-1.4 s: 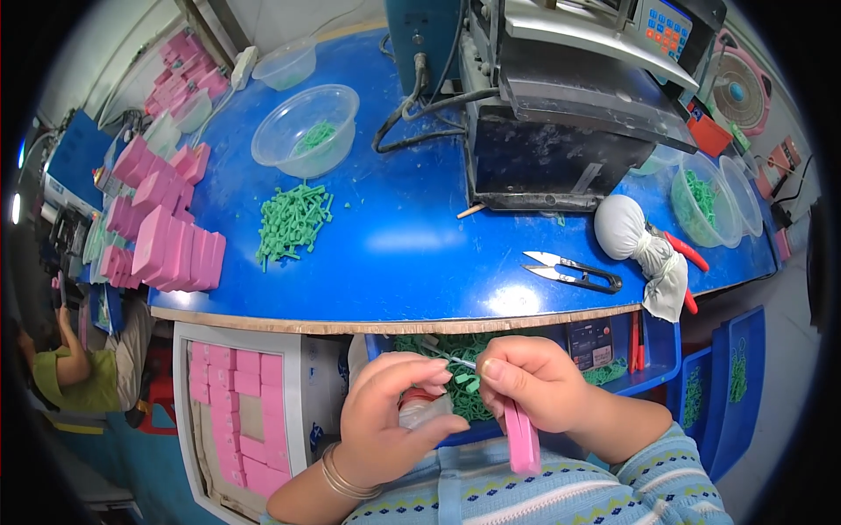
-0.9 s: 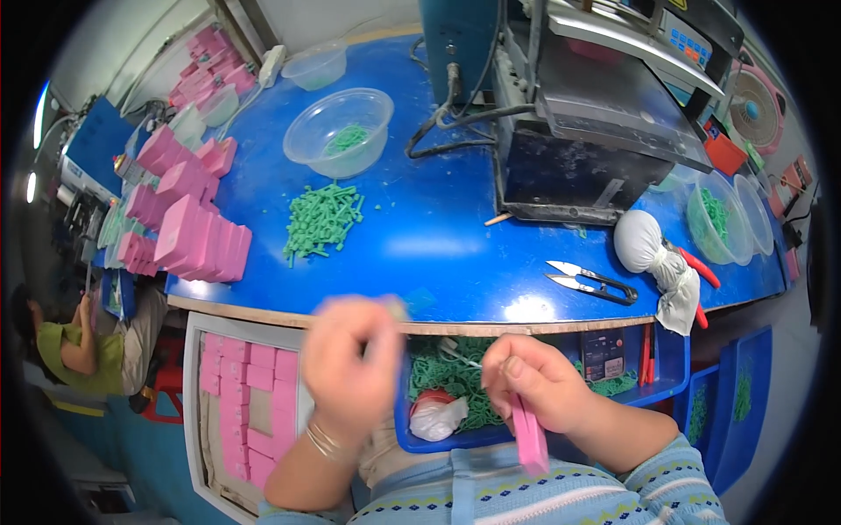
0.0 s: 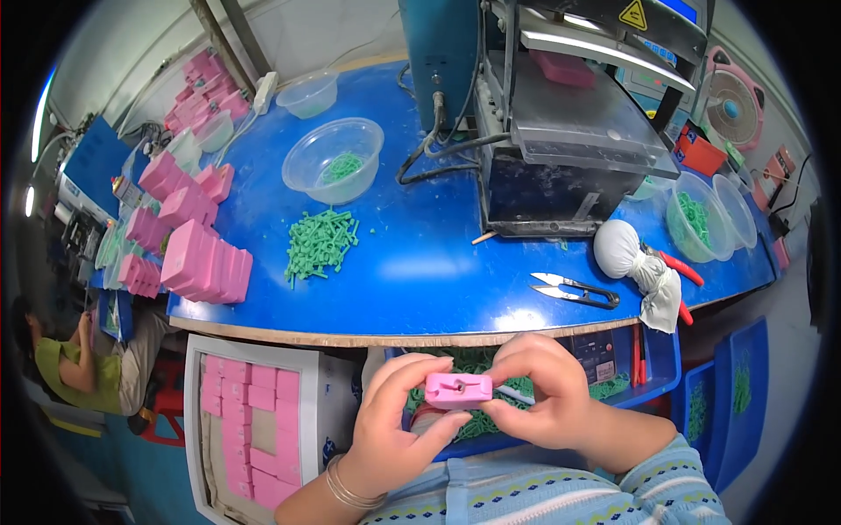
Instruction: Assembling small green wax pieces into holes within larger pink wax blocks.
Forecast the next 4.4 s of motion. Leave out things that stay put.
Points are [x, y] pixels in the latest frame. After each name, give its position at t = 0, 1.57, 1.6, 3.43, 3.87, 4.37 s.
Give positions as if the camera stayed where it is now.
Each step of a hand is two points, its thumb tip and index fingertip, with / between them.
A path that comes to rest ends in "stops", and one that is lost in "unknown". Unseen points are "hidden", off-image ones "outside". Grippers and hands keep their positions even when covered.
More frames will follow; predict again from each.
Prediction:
pink rectangular mold block: [459, 390] [460, 338] [452, 326] [590, 84] hidden hidden
pink rectangular mold block: [564, 70] [503, 336] [493, 324] [428, 295] [438, 340] [221, 402]
clear plastic plate: [585, 115] [490, 407] [486, 406] [611, 147] [587, 132] [573, 142]
left hand: [460, 405]/[438, 369] [477, 382]/[455, 292] [475, 372]/[453, 286] [440, 313]/[405, 287] [451, 365]/[418, 348] [239, 407]/[210, 400]
right hand: [484, 408]/[489, 380] [552, 436]/[494, 417] [546, 439]/[491, 420] [696, 186]/[633, 160] [667, 162]/[643, 180] [679, 159]/[656, 161]

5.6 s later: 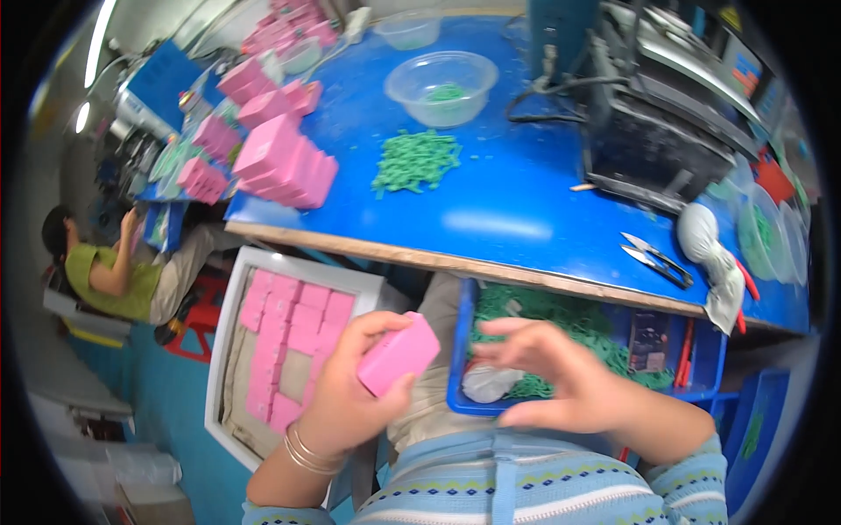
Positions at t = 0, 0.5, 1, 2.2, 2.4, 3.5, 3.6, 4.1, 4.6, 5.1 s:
pink rectangular mold block: [398, 354] [538, 339] [481, 326] [509, 324] [511, 322] [509, 345] [508, 346] [509, 355] [497, 416] [510, 399]
small green wax piece: hidden [526, 340] [467, 287] [519, 323] [527, 337] [535, 383] [545, 387] [549, 390] [538, 359] [529, 335]
left hand: [408, 381]/[395, 325] [538, 386]/[532, 295] [413, 254]/[492, 287] [486, 291]/[508, 287] [482, 288]/[504, 282] [490, 304]/[514, 301] [491, 305]/[515, 300] [489, 312]/[514, 304] [489, 345]/[509, 360] [519, 366]/[528, 340]
right hand: [504, 421]/[512, 351] [565, 322]/[525, 328] [513, 410]/[516, 380] [527, 334]/[521, 320] [519, 340]/[520, 330] [512, 384]/[514, 366] [517, 386]/[517, 368] [521, 391]/[520, 376] [598, 313]/[574, 314] [540, 333]/[519, 338]

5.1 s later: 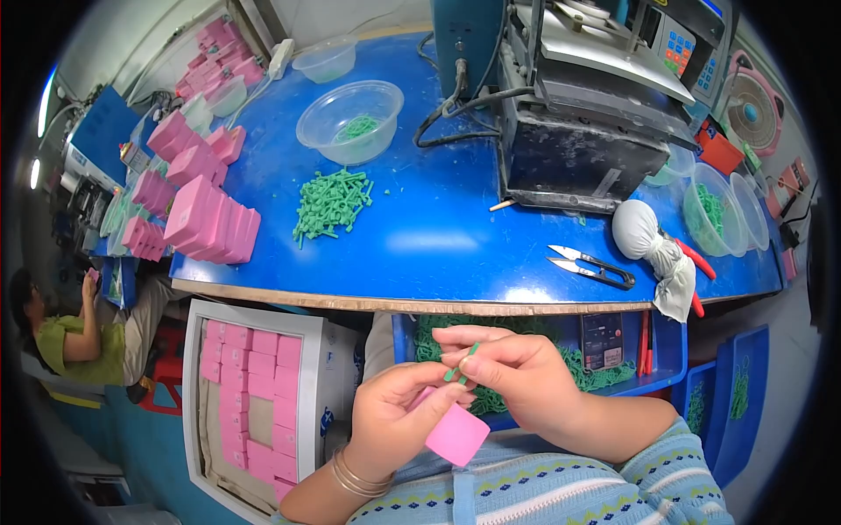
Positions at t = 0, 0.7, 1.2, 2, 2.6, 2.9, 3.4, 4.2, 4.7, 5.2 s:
pink rectangular mold block: hidden hidden hidden hidden hidden [656, 99] [508, 284] [454, 235] [443, 241] [440, 255]
pink rectangular mold block: [451, 429] [445, 362] [463, 369] [431, 383] [420, 368] [362, 361] [470, 283] [510, 376] [643, 154] [603, 57]
clear plastic plate: [611, 112] [611, 112] [611, 112] [603, 107] [603, 112] [632, 186] [495, 393] [522, 371] [654, 277] [622, 113]
left hand: [454, 396]/[459, 370] [391, 289]/[362, 245] [466, 391]/[449, 349] [468, 429]/[424, 326] [464, 414]/[407, 316] [429, 397]/[326, 304] [492, 330]/[464, 238] [518, 416]/[532, 400] [465, 274]/[411, 213] [460, 280]/[399, 212]
right hand: [467, 364]/[448, 371] [464, 384]/[460, 343] [476, 390]/[477, 362] [662, 112]/[623, 123] [666, 117]/[628, 131] [704, 244]/[644, 241] [567, 431]/[506, 393] [533, 429]/[514, 434] [722, 350]/[671, 321] [706, 164]/[656, 134]

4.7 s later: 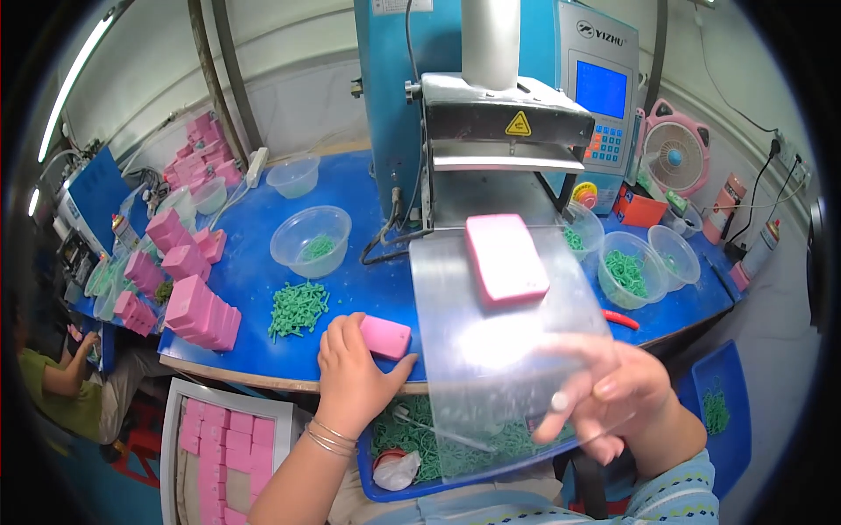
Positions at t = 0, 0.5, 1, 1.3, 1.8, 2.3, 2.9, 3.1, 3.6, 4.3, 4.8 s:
pink rectangular mold block: [382, 337] [382, 348] [343, 459] [226, 487] [237, 477] stops
pink rectangular mold block: [506, 259] [490, 180] hidden hidden hidden hidden hidden hidden hidden hidden hidden
pink rectangular mold block: hidden hidden hidden hidden [240, 524] [227, 499] [415, 443] [410, 435] [414, 428] [381, 446] [382, 448]
clear plastic plate: [515, 344] [493, 227] [492, 221] stops
small green wax piece: hidden hidden hidden hidden hidden hidden hidden hidden [404, 434] [374, 430] [380, 442]
left hand: [402, 362]/[357, 317] [399, 366]/[348, 316] [349, 475]/[326, 458] [245, 491]/[218, 480] [232, 511]/[229, 503] [248, 501]/[231, 490] [436, 473]/[404, 395] [431, 467]/[399, 394] [439, 460]/[399, 397] [342, 406]/[394, 418] [353, 414]/[378, 418]
right hand: [607, 384]/[546, 372] [581, 244]/[539, 231] [594, 220]/[571, 227] [606, 223]/[585, 216] [609, 224]/[590, 218] [509, 374]/[511, 363] [408, 434]/[428, 435] [401, 477]/[424, 430] [433, 396]/[418, 427] [409, 460]/[408, 416] [400, 448]/[384, 423]

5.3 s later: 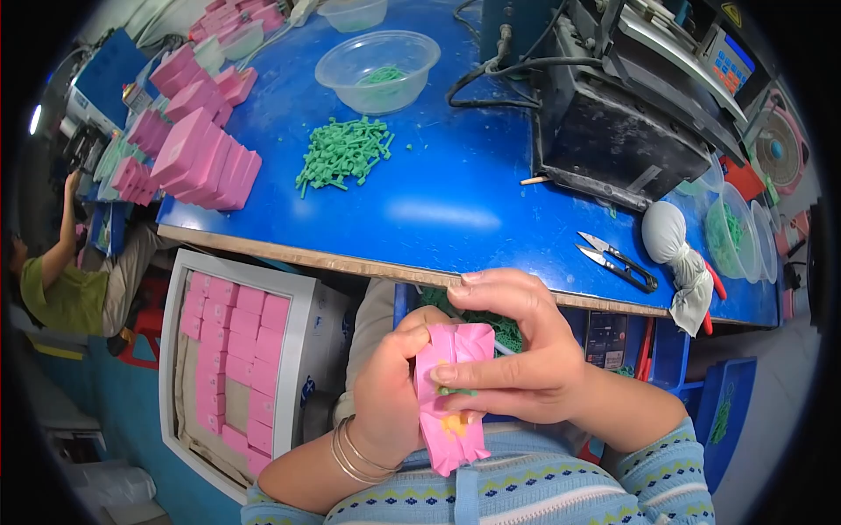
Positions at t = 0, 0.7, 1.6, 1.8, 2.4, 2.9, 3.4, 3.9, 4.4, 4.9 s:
pink rectangular mold block: [452, 394] [464, 387] [433, 426] [448, 410] [460, 398] [452, 392] [448, 351] [487, 364] [499, 345] [430, 343]
clear plastic plate: [670, 89] [670, 89] [670, 89] [670, 89] [670, 89] [670, 89] [670, 89] [670, 89] [670, 89] [685, 124]
small green wax piece: [453, 390] [491, 423] [519, 330] [506, 342] [480, 364] [462, 359] hidden hidden hidden hidden
left hand: [418, 334]/[451, 340] [428, 330]/[461, 347] [419, 333]/[450, 374] [467, 382]/[465, 358] [459, 377]/[467, 358] [455, 369]/[463, 349] [379, 209]/[337, 141] [486, 376]/[476, 347] [484, 378]/[514, 301] [483, 416]/[416, 278]
right hand: [463, 406]/[446, 366] [481, 421]/[465, 397] [532, 338]/[511, 334] [511, 345]/[485, 340] [500, 373]/[489, 351] [485, 380]/[490, 298] [460, 379]/[464, 326] [496, 385]/[502, 353] [572, 317]/[559, 292] [731, 163]/[698, 164]

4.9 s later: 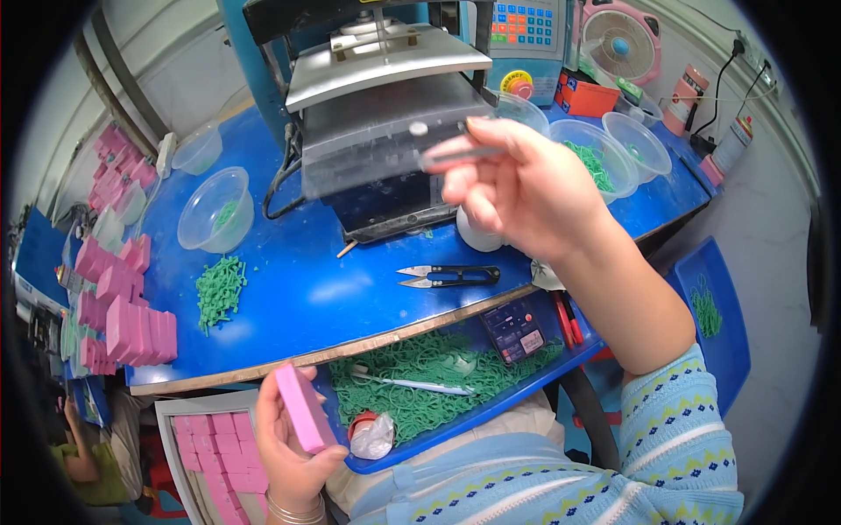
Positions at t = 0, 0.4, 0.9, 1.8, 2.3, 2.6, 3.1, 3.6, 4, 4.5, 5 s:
pink rectangular mold block: hidden [428, 284] [352, 315] [291, 305] [309, 300] [320, 315] [322, 327] [163, 487] [248, 501] [247, 508] hidden
pink rectangular mold block: [304, 408] [235, 383] [304, 292] [397, 404] [415, 216] [404, 110] [368, 70] hidden hidden hidden hidden
clear plastic plate: [401, 138] [407, 331] [373, 407] [420, 393] [427, 327] [415, 209] [378, 113] [376, 143] stops
left hand: [354, 447]/[288, 365] [298, 410]/[200, 337] [337, 320]/[284, 262] [392, 430]/[391, 431] [330, 325]/[281, 295] [344, 330]/[301, 312] [348, 345]/[299, 329] [186, 485]/[166, 501] [264, 506]/[250, 500] [257, 510]/[242, 501] outside
right hand: [481, 126]/[437, 160] [505, 379]/[436, 363] [454, 434]/[396, 415] [455, 442]/[431, 438] [575, 378]/[476, 339] [579, 227]/[462, 202] [498, 106]/[471, 140] [522, 99]/[505, 120] [532, 102]/[511, 112] [493, 94]/[468, 128] [483, 96]/[460, 134]

